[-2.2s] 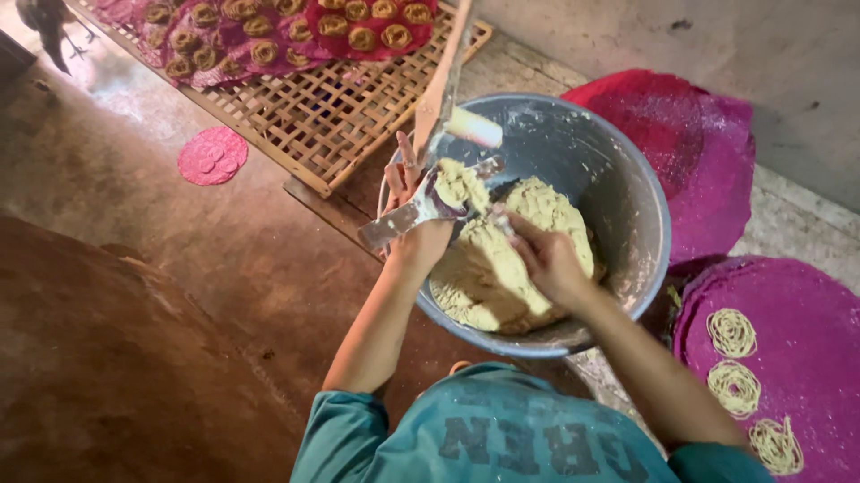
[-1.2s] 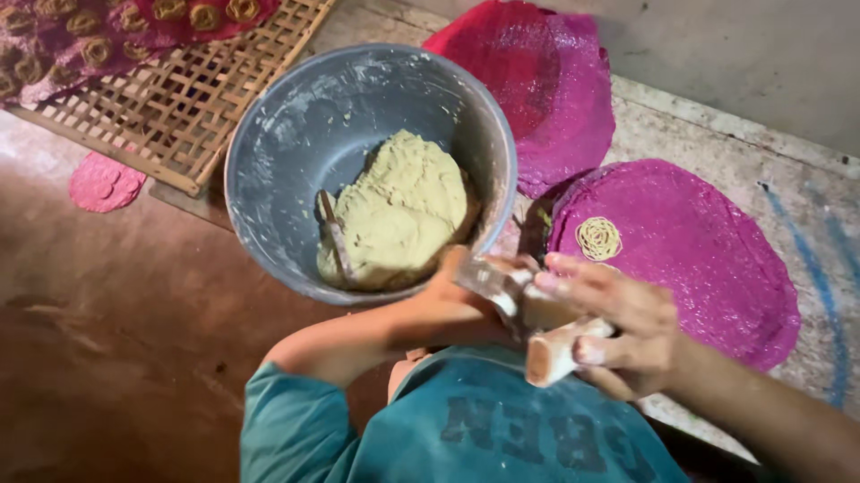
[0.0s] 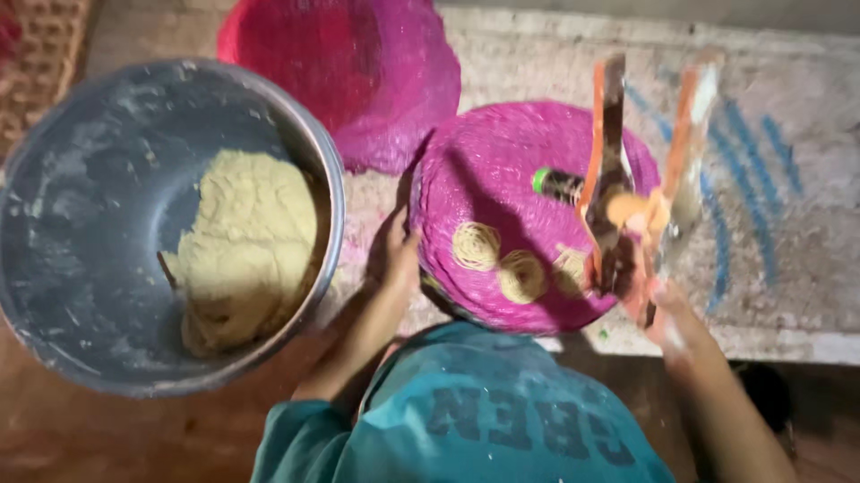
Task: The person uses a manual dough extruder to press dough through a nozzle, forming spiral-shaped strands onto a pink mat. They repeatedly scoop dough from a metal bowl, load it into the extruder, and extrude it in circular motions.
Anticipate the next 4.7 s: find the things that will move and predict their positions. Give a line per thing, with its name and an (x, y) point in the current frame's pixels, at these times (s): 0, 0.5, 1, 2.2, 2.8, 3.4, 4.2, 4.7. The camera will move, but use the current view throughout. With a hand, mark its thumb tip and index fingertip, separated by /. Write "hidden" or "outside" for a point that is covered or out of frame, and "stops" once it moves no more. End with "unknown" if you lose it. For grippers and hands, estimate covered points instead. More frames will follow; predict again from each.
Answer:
wooden extruder barrel half with green nozzle: (602, 195) (470, 246) (450, 202) (474, 188) (510, 173) (484, 159) (486, 151) (489, 148)
wooden extruder plunger half: (669, 195) (512, 212) (484, 183) (503, 168) (536, 160) (508, 138) (508, 129) (511, 129)
left hand: (420, 226)/(411, 204) (380, 154)/(449, 121) (387, 127)/(408, 123) (407, 116)/(425, 109) (455, 183)/(471, 196) (397, 67)/(425, 85) (406, 70)/(428, 85) (413, 66)/(433, 79)
right hand: (659, 283)/(604, 235) (567, 250)/(536, 283) (530, 215)/(530, 261) (548, 197)/(558, 236) (572, 195)/(558, 221) (546, 160)/(551, 205) (543, 140)/(558, 184) (548, 143)/(556, 180)

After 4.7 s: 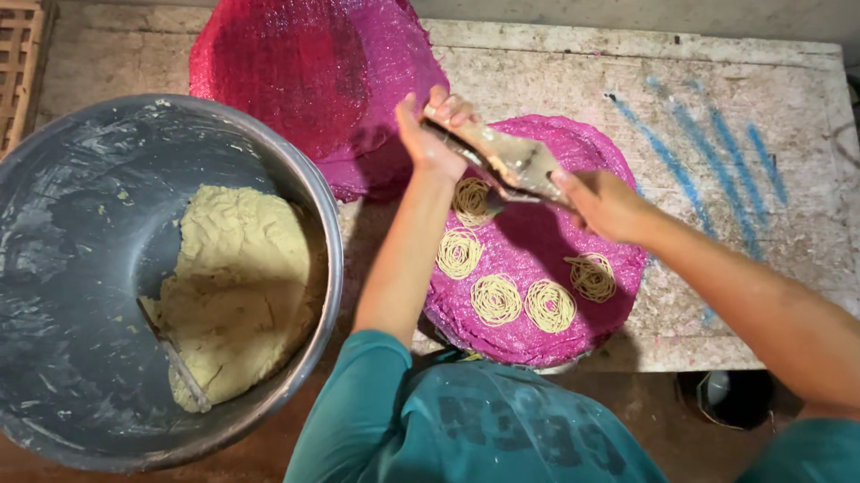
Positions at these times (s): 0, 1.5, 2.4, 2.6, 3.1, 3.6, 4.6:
wooden extruder barrel half with green nozzle: (494, 178) (535, 221) outside outside outside outside outside
wooden extruder plunger half: (517, 158) (558, 204) outside outside outside outside outside
metal dough spoon: (175, 356) (175, 356) (175, 356) (175, 356) (190, 361) (206, 366) (187, 347)
left hand: (410, 91)/(433, 106) (479, 124)/(490, 142) outside outside outside outside outside
right hand: (558, 174)/(563, 209) (599, 226)/(593, 252) outside outside outside (47, 440)/(49, 418) (65, 467)/(63, 450)

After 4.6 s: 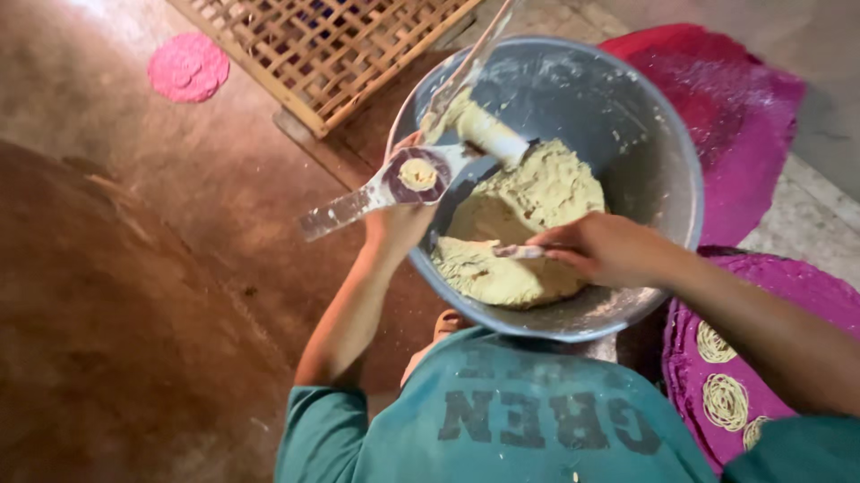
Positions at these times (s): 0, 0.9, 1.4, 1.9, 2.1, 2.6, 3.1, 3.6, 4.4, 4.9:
wooden extruder barrel half with green nozzle: (407, 180) (437, 185) (455, 201) (459, 197) (471, 208) (463, 207) (451, 166) (467, 154) (605, 264) (714, 397)
wooden extruder plunger half: (464, 101) (529, 114) (544, 147) (544, 132) (582, 134) (572, 114) (511, 98) (530, 59) (809, 231) outside
metal dough spoon: (513, 251) (545, 188) (535, 206) (540, 190) (528, 193) (534, 183) (560, 182) (548, 184) (456, 207) (456, 207)
left hand: (440, 177)/(425, 133) (487, 205)/(489, 162) (494, 218)/(503, 169) (487, 206)/(505, 157) (502, 225)/(506, 151) (493, 197)/(499, 143) (487, 171)/(474, 115) (490, 156)/(502, 112) (601, 304)/(623, 280) (758, 458)/(768, 439)
right hand: (552, 260)/(532, 249) (703, 220)/(674, 198) (659, 224)/(641, 216) (680, 218)/(651, 194) (674, 220)/(657, 214) (697, 214)/(675, 200) (636, 212)/(623, 186) (588, 219)/(577, 190) outside/(856, 157) outside

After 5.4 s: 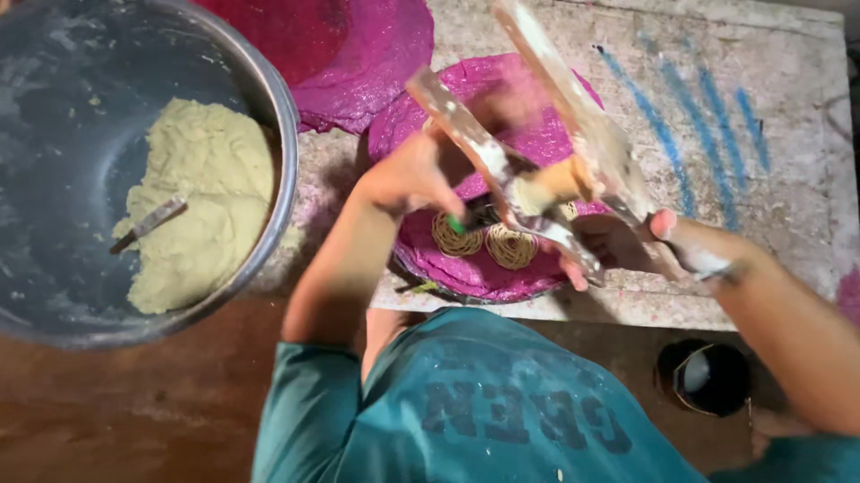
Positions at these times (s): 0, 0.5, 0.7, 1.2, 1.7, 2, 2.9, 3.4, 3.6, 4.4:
wooden extruder barrel half with green nozzle: (508, 195) (516, 154) (509, 148) (515, 142) (521, 145) (543, 131) (563, 124) (695, 110) (694, 108) (595, 140)
wooden extruder plunger half: (598, 154) (565, 134) (557, 132) (558, 124) (564, 125) (582, 119) (622, 114) (771, 122) (771, 119) (637, 122)
left hand: (471, 224)/(523, 104) (455, 62)/(472, 55) (444, 55)/(466, 57) (440, 39)/(471, 42) (452, 39)/(477, 46) (485, 32)/(530, 32) (529, 45)/(545, 46) (548, 160)/(545, 153) (547, 156)/(542, 143) (550, 15)/(576, 31)
right hand: (657, 218)/(553, 247) (611, 173)/(574, 213) (599, 172)/(569, 218) (602, 168)/(583, 221) (602, 168)/(588, 218) (623, 162)/(608, 196) (672, 171)/(611, 190) (796, 171)/(676, 164) (800, 176)/(677, 162) (665, 158)/(640, 214)

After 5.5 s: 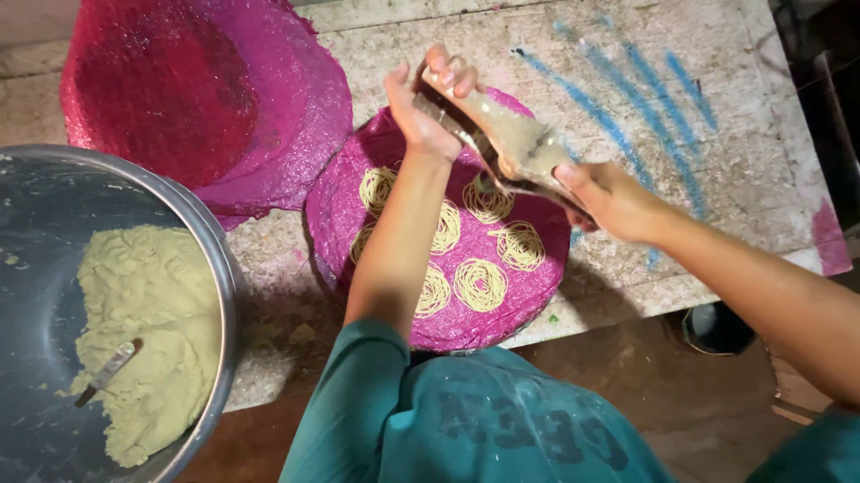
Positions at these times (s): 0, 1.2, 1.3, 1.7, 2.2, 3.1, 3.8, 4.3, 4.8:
wooden extruder barrel half with green nozzle: (490, 161) (489, 155) (458, 183) (424, 173) (433, 158) (440, 141) (360, 140) outside outside
wooden extruder plunger half: (521, 141) (523, 137) (486, 156) (443, 148) (449, 133) (463, 124) (412, 127) outside outside
left hand: (405, 65)/(435, 79) (419, 124)/(431, 90) (347, 88)/(390, 78) (324, 92)/(354, 111) (329, 81)/(356, 100) (387, 107)/(422, 120) (352, 200)/(311, 163) outside outside
right hand: (562, 166)/(571, 211) (567, 165)/(557, 207) (535, 167)/(530, 215) (480, 158)/(501, 197) (493, 142)/(512, 167) (503, 147)/(508, 151) (471, 201)/(465, 163) outside outside

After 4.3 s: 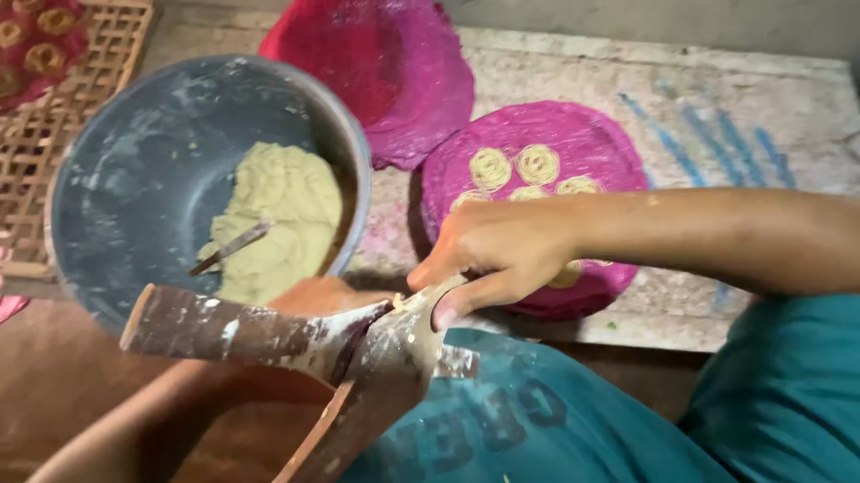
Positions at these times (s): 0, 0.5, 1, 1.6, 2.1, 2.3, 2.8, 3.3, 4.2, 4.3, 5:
wooden extruder barrel half with green nozzle: (316, 342) (52, 314) (45, 280) (50, 267) (105, 248) (151, 254) (119, 253) (134, 252) (99, 213) (102, 210) (273, 256)
wooden extruder plunger half: (383, 376) (189, 219) (29, 180) (38, 177) (107, 146) (192, 159) (158, 144) (175, 135) (24, 95) (38, 96) (309, 178)
metal dough spoon: (231, 247) (239, 248) (246, 249) (283, 252) (322, 224) (305, 190) (256, 208) (245, 212) (274, 186) (264, 209) hidden
left hand: (387, 359)/(405, 337) (105, 334)/(154, 312) (84, 253)/(24, 227) (84, 242)/(26, 214) (146, 249)/(72, 194) (184, 252)/(152, 194) (160, 244)/(109, 185) (168, 244)/(128, 189) (121, 206)/(85, 170) (121, 200)/(88, 173) (309, 287)/(306, 234)
right hand: (440, 336)/(457, 290) (239, 171)/(221, 175) (221, 261)/(191, 235) (232, 268)/(248, 266) (228, 229)/(237, 239) (248, 192)/(258, 185) (209, 202)/(199, 201) (183, 219)/(171, 211) (213, 209)/(203, 181) (213, 231)/(197, 205) (321, 189)/(279, 108)

